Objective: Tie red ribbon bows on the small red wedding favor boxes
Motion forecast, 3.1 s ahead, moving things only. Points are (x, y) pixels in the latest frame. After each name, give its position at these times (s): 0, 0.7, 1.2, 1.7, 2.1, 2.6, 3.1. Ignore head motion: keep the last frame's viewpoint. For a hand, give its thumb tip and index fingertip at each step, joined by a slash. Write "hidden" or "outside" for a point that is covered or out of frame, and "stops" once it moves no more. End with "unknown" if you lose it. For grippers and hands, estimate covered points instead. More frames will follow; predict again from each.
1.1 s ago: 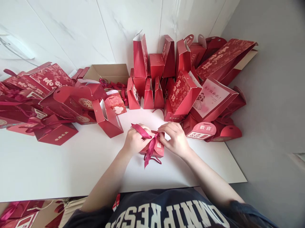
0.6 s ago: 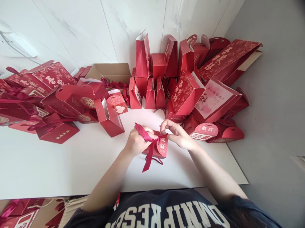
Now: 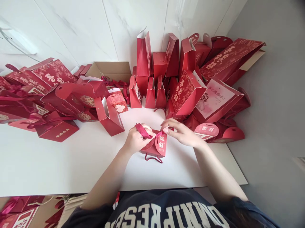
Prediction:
red satin ribbon: (152, 135) (151, 137) (151, 141) (151, 143) (150, 144) (149, 146) (153, 147)
left hand: (154, 135)/(155, 136) (148, 140)/(148, 137) (146, 151)/(148, 147) (141, 152)/(143, 149) (130, 150)/(131, 147) (127, 142)/(129, 145) (149, 145)/(134, 148)
right hand: (165, 130)/(165, 132) (160, 134)/(164, 137) (164, 130)/(168, 135) (165, 133)/(171, 136) (165, 134)/(171, 138) (163, 137)/(169, 142) (161, 139)/(166, 141)

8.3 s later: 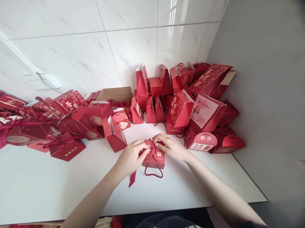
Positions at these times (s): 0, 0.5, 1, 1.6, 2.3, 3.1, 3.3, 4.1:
small red favor box with cord handles: (154, 155) (143, 146) (145, 141) (150, 147) (154, 147) (155, 148) stops
red satin ribbon: (152, 150) (151, 149) (145, 150) (149, 138) (152, 135) (154, 137) (155, 138) (155, 139)
left hand: (147, 149)/(148, 153) (145, 134)/(143, 139) (140, 136)/(137, 140) (143, 139)/(143, 144) (146, 139)/(146, 145) (154, 144)/(155, 140) (151, 143)/(154, 142) (149, 145)/(152, 144)
right hand: (157, 143)/(155, 144) (156, 148)/(156, 147) (149, 145)/(151, 151) (158, 141)/(162, 146) (160, 139)/(165, 145) (161, 137)/(163, 142) (158, 140)/(161, 143) (158, 141)/(161, 143)

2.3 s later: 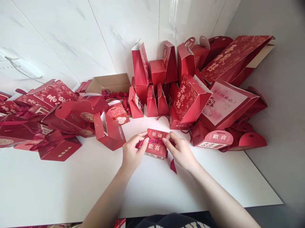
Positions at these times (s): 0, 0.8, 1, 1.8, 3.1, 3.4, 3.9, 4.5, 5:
left hand: (147, 139)/(147, 145) (156, 144)/(158, 140) (153, 143)/(156, 142) (151, 146)/(155, 144) (144, 140)/(139, 140) (144, 142)/(137, 148) (150, 145)/(141, 153) (151, 147)/(144, 153) (150, 148)/(143, 154)
right hand: (164, 139)/(169, 145) (165, 137)/(167, 142) (161, 141)/(165, 143) (162, 141)/(165, 144) (164, 138)/(165, 140) (167, 137)/(167, 138) (166, 140)/(174, 147) stops

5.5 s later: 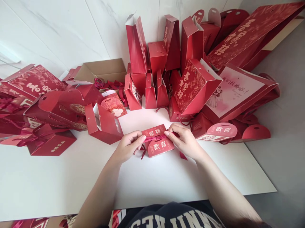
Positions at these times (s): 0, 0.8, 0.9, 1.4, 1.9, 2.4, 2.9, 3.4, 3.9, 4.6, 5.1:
left hand: (145, 136)/(140, 145) (145, 135)/(141, 143) (146, 136)/(141, 144) (144, 135)/(139, 146) (140, 145)/(146, 136) (145, 139)/(145, 141) (144, 140)/(146, 137) (148, 142)/(149, 144) (146, 141)/(148, 143) (148, 141)/(147, 146) (148, 141)/(148, 147)
right hand: (167, 132)/(173, 139) (169, 130)/(174, 136) (169, 129)/(174, 136) (171, 126)/(177, 135) (167, 129)/(177, 137) (167, 132)/(171, 139) (165, 135)/(172, 144) (159, 141)/(163, 142) (159, 141)/(162, 142) (158, 141)/(164, 144) (160, 139)/(165, 145)

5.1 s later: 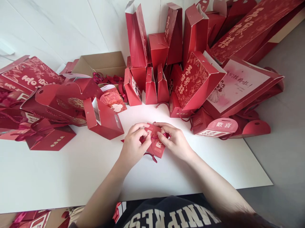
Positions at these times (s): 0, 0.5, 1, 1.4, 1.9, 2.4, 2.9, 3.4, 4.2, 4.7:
small red favor box with cord handles: (155, 141) (154, 142) (155, 141) (155, 141) (155, 141) (156, 142) (155, 142) (156, 143) (155, 145) (149, 144)
red satin ribbon: (154, 137) (155, 139) (155, 139) (154, 139) (154, 139) (155, 138) (155, 139) (155, 139) (156, 142) (149, 141)
left hand: (148, 136)/(148, 142) (143, 134)/(140, 140) (148, 139)/(149, 141) (150, 140)/(149, 143) (150, 140)/(151, 142) (150, 138)/(151, 140) (151, 139)/(151, 142) (150, 138)/(150, 141) (145, 139)/(141, 145) (141, 136)/(139, 143)
right hand: (159, 134)/(165, 140) (160, 131)/(166, 138) (161, 137)/(159, 137) (157, 141)/(155, 139) (160, 139)/(156, 139) (162, 138)/(158, 136) (158, 141)/(157, 140) (159, 139)/(158, 138) (162, 135)/(165, 137) (157, 140)/(157, 141)

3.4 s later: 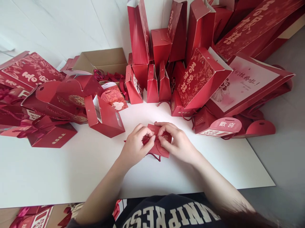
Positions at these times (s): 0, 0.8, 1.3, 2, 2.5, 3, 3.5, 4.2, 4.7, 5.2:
small red favor box with cord handles: (158, 141) (157, 144) (150, 143) (152, 141) (153, 142) (155, 142) (157, 142) stops
red satin ribbon: (157, 137) (157, 141) (150, 140) (152, 138) (153, 139) (153, 141) (154, 140) (156, 140) stops
left hand: (151, 136)/(151, 140) (146, 137)/(143, 144) (142, 134)/(140, 142) (144, 140)/(137, 148) (144, 138)/(136, 148) (142, 146)/(143, 156) (144, 136)/(140, 145) (149, 142)/(142, 149) (150, 145)/(142, 151) (149, 152)/(146, 157)
right hand: (161, 138)/(159, 137) (163, 134)/(166, 136) (159, 139)/(159, 140) (161, 134)/(165, 138) (161, 132)/(166, 137) (163, 132)/(170, 135) (164, 130)/(170, 135) (162, 136)/(173, 143) (162, 136)/(173, 142) (163, 133)/(173, 140)

